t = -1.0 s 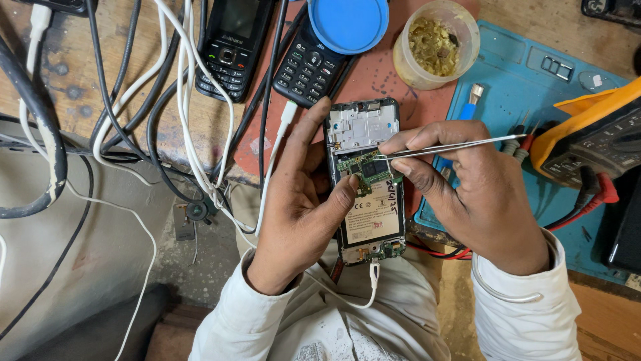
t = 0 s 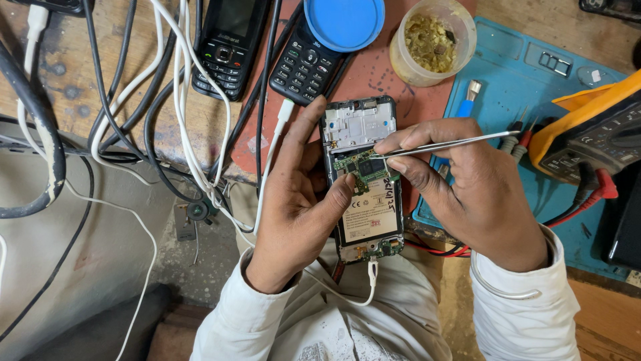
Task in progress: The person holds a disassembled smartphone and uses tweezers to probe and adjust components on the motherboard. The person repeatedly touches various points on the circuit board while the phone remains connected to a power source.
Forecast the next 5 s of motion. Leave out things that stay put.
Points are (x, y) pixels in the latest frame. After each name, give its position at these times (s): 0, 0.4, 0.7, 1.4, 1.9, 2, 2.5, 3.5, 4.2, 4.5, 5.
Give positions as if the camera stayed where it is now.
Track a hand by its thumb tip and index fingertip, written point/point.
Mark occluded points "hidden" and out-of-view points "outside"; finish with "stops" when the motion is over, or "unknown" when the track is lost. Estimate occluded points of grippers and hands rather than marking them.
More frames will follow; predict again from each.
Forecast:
metal tweezers: (445, 145) (444, 148) (444, 144) (489, 134) (437, 129) (414, 137) (400, 157) (398, 155) (395, 155) (392, 156) (390, 156)
right hand: (395, 162)/(415, 136) (394, 163)/(415, 138) (394, 162)/(413, 136) (442, 146)/(448, 118) (433, 150)/(447, 123) (425, 155)/(434, 133) (407, 164)/(416, 150) (405, 159)/(413, 150) (403, 165)/(409, 149) (403, 167)/(405, 149) (399, 170)/(403, 153)

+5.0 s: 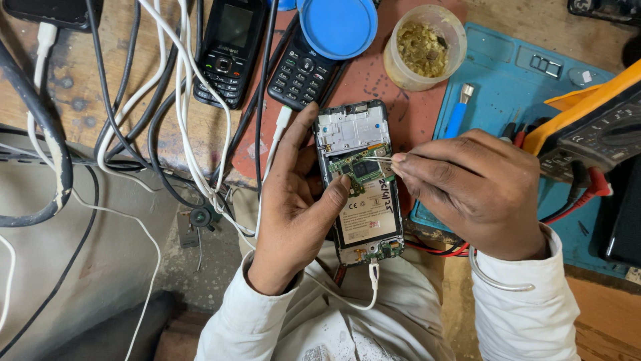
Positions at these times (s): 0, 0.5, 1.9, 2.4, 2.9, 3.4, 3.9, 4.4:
metal tweezers: (387, 159) (372, 161) (385, 151) stops
left hand: (347, 180)/(312, 105) (333, 180)/(294, 106) (347, 173)/(314, 98) (353, 174)/(319, 96) stops
right hand: (397, 173)/(399, 156) (386, 173)/(387, 160) (398, 164)/(402, 147) (405, 160)/(411, 147) (400, 161)/(406, 147) (397, 165)/(402, 147) (395, 163)/(403, 148) (396, 162)/(407, 149)

